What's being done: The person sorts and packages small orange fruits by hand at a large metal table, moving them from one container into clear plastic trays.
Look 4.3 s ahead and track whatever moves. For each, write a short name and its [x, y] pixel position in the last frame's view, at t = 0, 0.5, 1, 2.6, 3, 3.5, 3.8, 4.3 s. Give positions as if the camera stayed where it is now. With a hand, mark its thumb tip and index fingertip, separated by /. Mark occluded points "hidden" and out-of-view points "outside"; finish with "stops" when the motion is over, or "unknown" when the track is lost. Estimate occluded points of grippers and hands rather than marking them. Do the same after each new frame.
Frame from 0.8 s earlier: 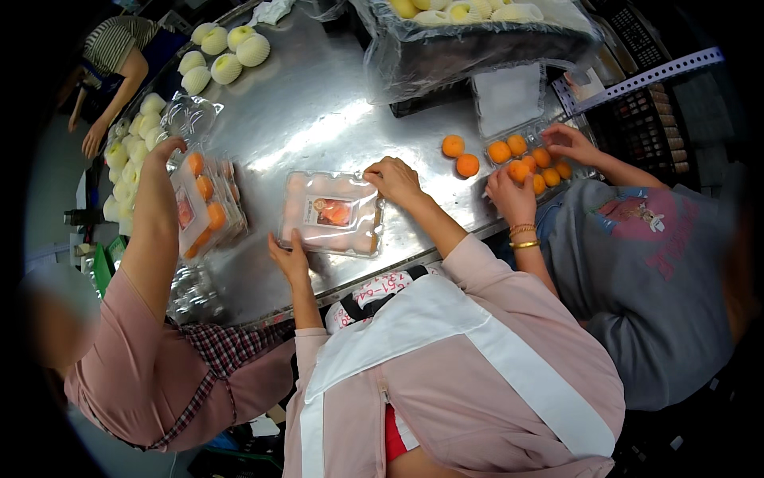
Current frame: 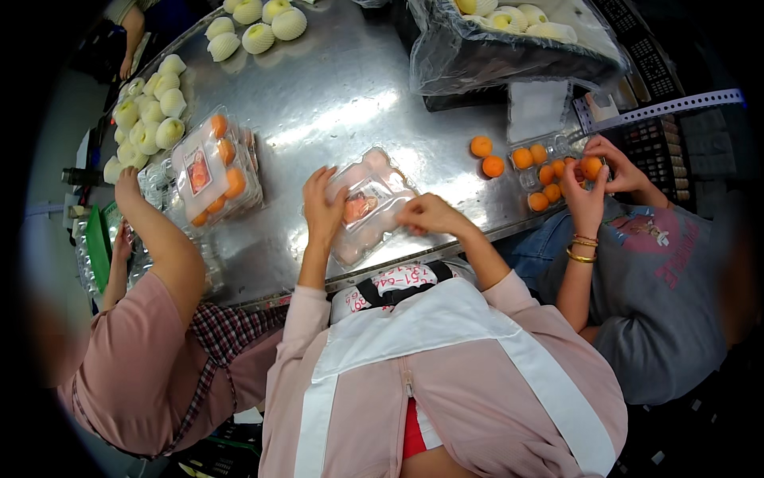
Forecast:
clear plastic clamshell box of persimmons: [368, 206] [367, 198] [377, 195] [374, 181] stops
left hand: [341, 193]/[331, 172] [335, 229]/[313, 219] [324, 204]/[326, 204] [327, 116]/[320, 122] [323, 126]/[317, 130] [323, 225]/[318, 219] [333, 226]/[332, 220] [335, 232]/[332, 223]
right hand: [397, 218]/[404, 225] [417, 205]/[430, 200] [426, 191]/[429, 206] [387, 132]/[398, 118] [398, 120]/[409, 113] [439, 176]/[441, 173] [435, 187]/[437, 185] [414, 214]/[414, 201]

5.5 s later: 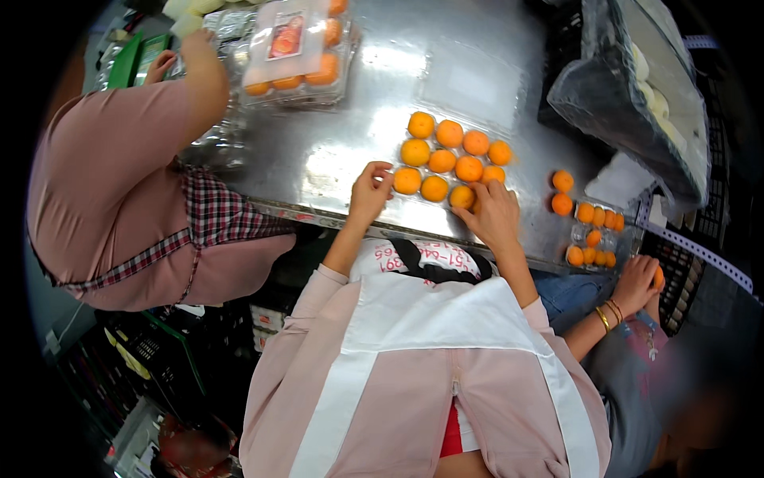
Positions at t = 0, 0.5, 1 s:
orange persimmon: [462, 197] [505, 193] [486, 198]
left hand: [391, 178]/[390, 169] [391, 165]/[384, 150] [471, 201]/[476, 176]
right hand: [459, 209]/[474, 188] [524, 189]/[492, 182] [500, 205]/[477, 184]

